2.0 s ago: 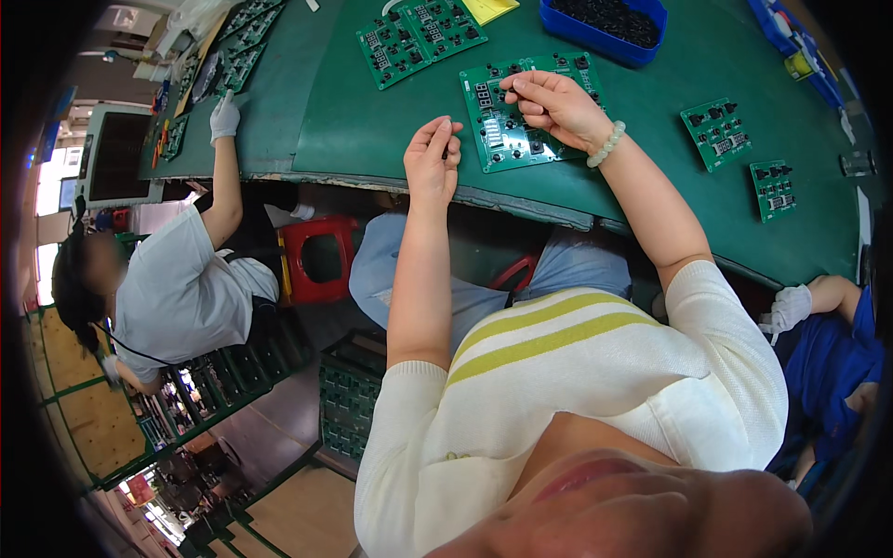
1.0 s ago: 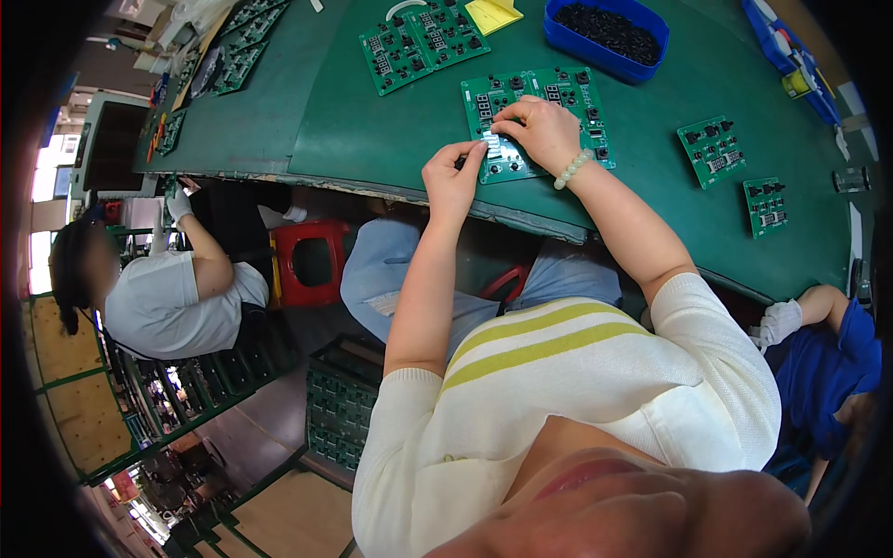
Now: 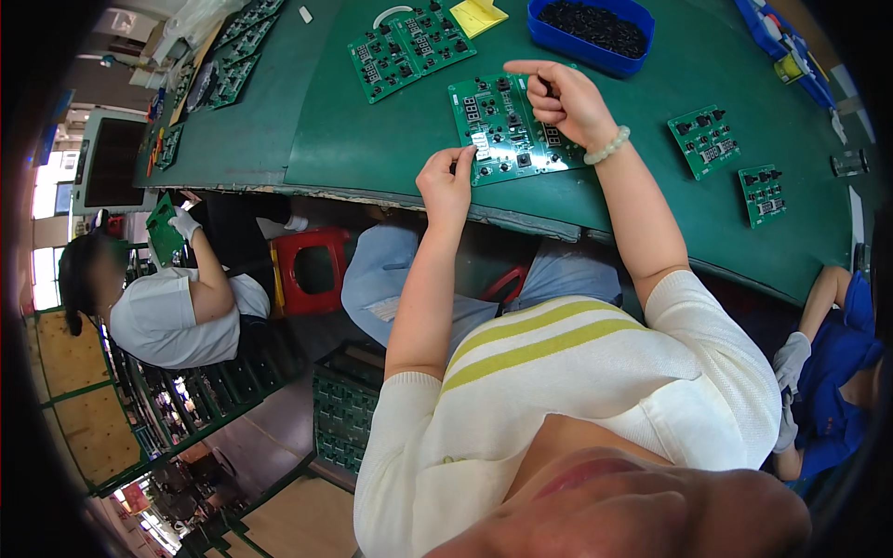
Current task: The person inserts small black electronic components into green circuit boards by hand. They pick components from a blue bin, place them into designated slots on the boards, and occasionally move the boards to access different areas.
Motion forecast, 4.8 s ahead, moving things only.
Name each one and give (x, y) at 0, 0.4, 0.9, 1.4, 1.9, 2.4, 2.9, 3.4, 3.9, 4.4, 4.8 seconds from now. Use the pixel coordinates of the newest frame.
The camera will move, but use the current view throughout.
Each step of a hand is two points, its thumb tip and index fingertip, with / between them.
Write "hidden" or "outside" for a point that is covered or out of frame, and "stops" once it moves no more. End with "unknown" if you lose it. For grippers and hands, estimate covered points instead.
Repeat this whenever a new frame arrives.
handful of small black components: (453, 166) (452, 164) (450, 164) (449, 163) (447, 162) (424, 175) (429, 175) (437, 183) (458, 191) hidden hidden
left hand: (472, 151)/(465, 154) (471, 149)/(463, 154) (470, 155)/(465, 153) (471, 154)/(468, 151) (468, 149)/(467, 150) (413, 149)/(422, 142) (423, 148)/(428, 144) (441, 154)/(444, 150) (482, 176)/(477, 171) (487, 174)/(483, 169) (493, 167)/(491, 162)
right hand: (536, 75)/(510, 71) (546, 68)/(534, 70) (532, 117)/(536, 110) (540, 118)/(542, 119) (538, 110)/(541, 112) (518, 102)/(513, 104) (506, 141)/(504, 137) (506, 138)/(503, 135) (509, 154)/(513, 147) (516, 150)/(515, 145) (518, 141)/(516, 132)

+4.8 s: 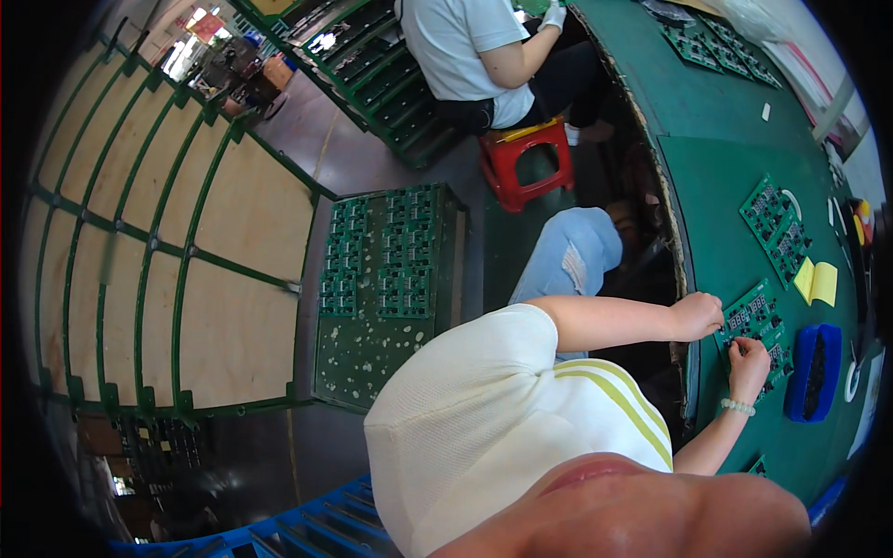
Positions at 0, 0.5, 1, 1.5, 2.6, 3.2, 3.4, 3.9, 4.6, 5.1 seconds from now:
left hand: (715, 330)/(716, 326) (694, 274)/(702, 283) (448, 366)/(447, 370) (450, 352)/(450, 356) (443, 353)/(445, 354) (484, 304)/(489, 309) (589, 245)/(586, 259) (719, 300)/(719, 302) (724, 335)/(730, 330) (724, 333)/(729, 328)
right hand: (736, 345)/(741, 340) (763, 338)/(762, 335) (754, 332)/(753, 332) (755, 333)/(753, 334) (755, 333)/(754, 334) (781, 350)/(780, 334) (785, 347)/(783, 333) (772, 357)/(770, 348) (737, 373)/(743, 365) (725, 380)/(730, 374)

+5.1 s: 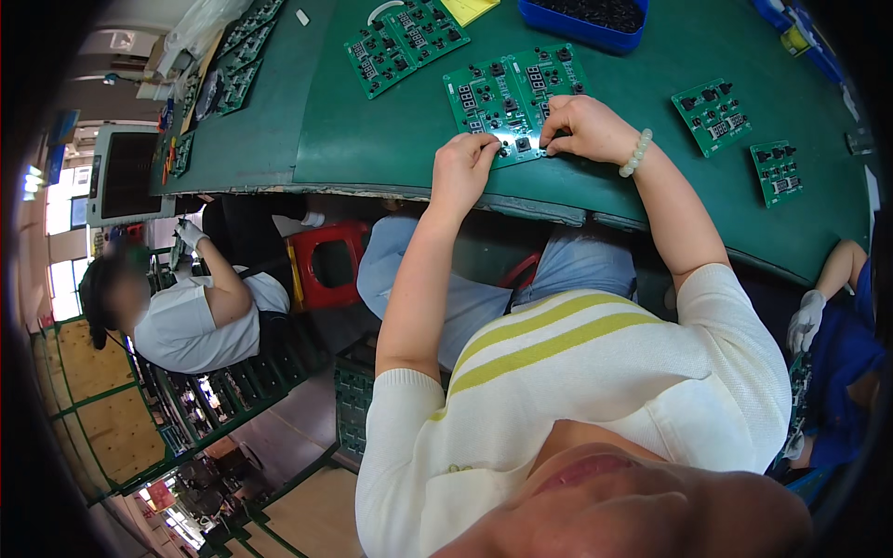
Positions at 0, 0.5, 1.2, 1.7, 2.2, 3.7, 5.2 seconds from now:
handful of small black components: hidden hidden hidden (461, 142) (508, 130) hidden (501, 142)
left hand: (497, 148)/(493, 140) (498, 148)/(497, 138) (494, 149)/(494, 143) (464, 118)/(471, 103) (513, 99)/(525, 100) (533, 116)/(529, 110) (505, 102)/(519, 103)
right hand: (554, 154)/(549, 144) (557, 151)/(552, 145) (585, 54)/(567, 51) (565, 84)/(557, 82) (569, 130)/(571, 122) (584, 73)/(573, 76) (577, 127)/(578, 123)

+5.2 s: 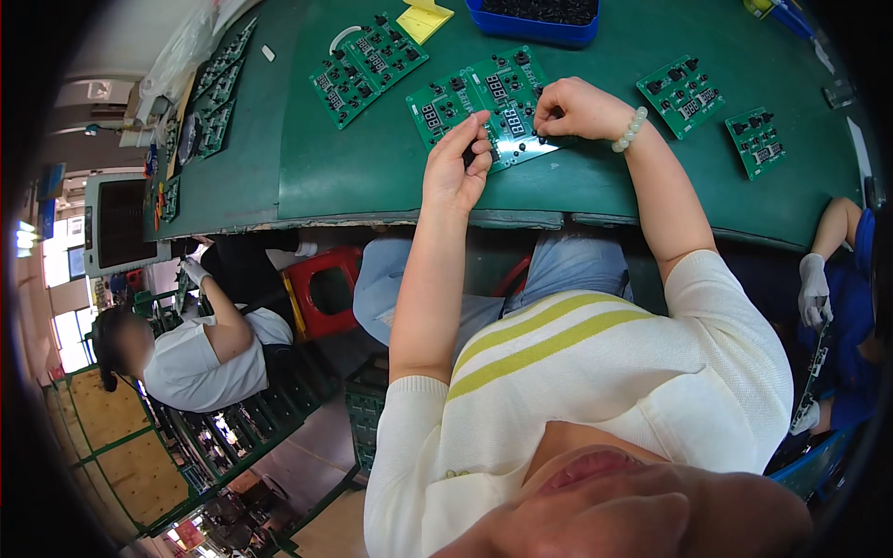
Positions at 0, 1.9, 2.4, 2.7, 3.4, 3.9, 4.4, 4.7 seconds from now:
handful of small black components: (469, 156) hidden hidden hidden (394, 168) (397, 166) (401, 163) (408, 162)
left hand: (468, 116)/(482, 115) (503, 133)/(495, 125) (505, 137)/(500, 134) (505, 131)/(502, 126) (364, 142)/(384, 137) (369, 145)/(389, 135) (380, 143)/(395, 136) (384, 142)/(398, 134)
right hand: (544, 129)/(544, 125) (547, 54)/(535, 55) (541, 68)/(525, 67) (532, 73)/(530, 70) (528, 103)/(526, 96) (538, 104)/(536, 100) stops

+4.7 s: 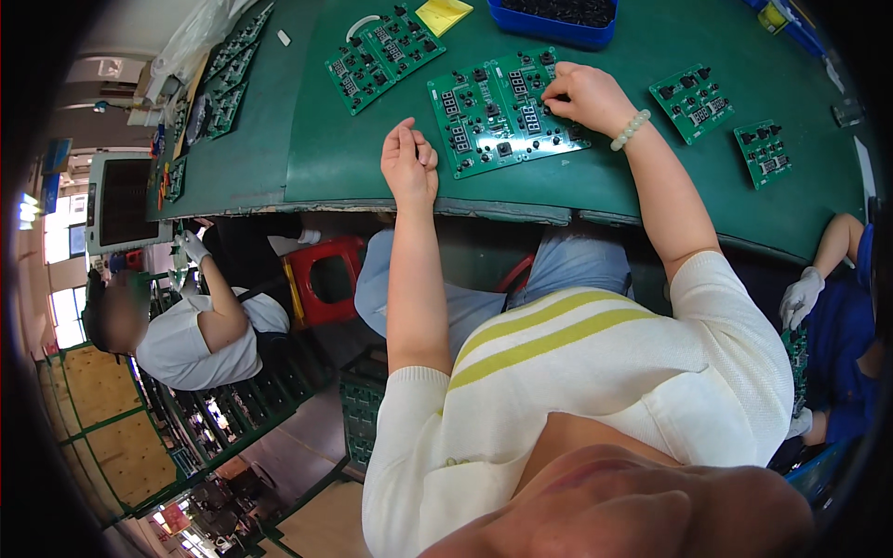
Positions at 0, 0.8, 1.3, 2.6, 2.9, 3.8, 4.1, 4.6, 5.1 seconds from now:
green circuit board: (470, 121) (434, 129) (398, 130) (336, 100) stops
green circuit board: (539, 106) (499, 116) (461, 105) (389, 74) stops
green circuit board: (691, 102) (691, 102) (691, 102) (691, 102) (692, 102) (676, 92) (676, 92) (674, 77) (677, 77)
green circuit board: (763, 152) (763, 152) (763, 152) (763, 152) (763, 152) (764, 149) (728, 141) (694, 116) (700, 111)
left hand: (396, 130)/(410, 124) (523, 176)/(509, 141) (485, 155)/(462, 123) (382, 112)/(369, 99) (384, 107)/(372, 99) (379, 105)/(377, 105) (380, 106)/(379, 106) (398, 103)/(396, 103) (399, 103)/(394, 105)
right hand: (554, 103)/(552, 98) (543, 100)/(535, 95) (540, 98)/(534, 93) (680, 51)/(703, 52) (709, 101)/(731, 122) (741, 130)/(759, 143) (700, 138)/(719, 132) (660, 112)/(697, 93) (657, 98)/(694, 85)

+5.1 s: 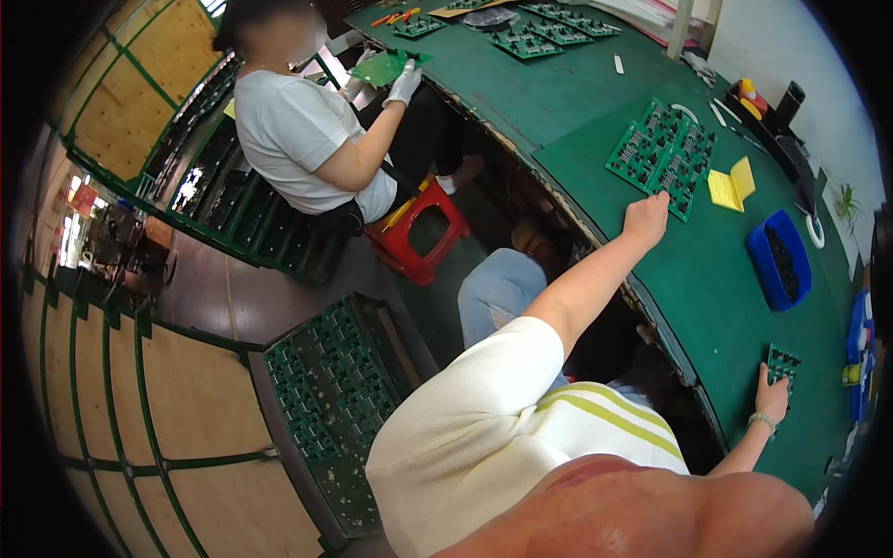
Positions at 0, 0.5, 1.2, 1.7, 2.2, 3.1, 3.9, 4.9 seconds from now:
green circuit board: (783, 364) (715, 328) (676, 277) stops
green circuit board: (779, 393) (734, 365) (711, 315) stops
left hand: (662, 209)/(659, 205) (659, 200)/(657, 198) (637, 188)/(642, 185) (667, 198)/(672, 209) (683, 216)/(684, 222) (690, 254)/(678, 243) (683, 248)/(678, 244) (674, 222)/(671, 228)
right hand: (767, 366)/(786, 377) (698, 361)/(730, 340) (759, 288)/(760, 272) (756, 279)/(750, 277) (734, 298)/(733, 293) (735, 304)/(735, 297) (764, 299)/(767, 289) (724, 289)/(726, 291)

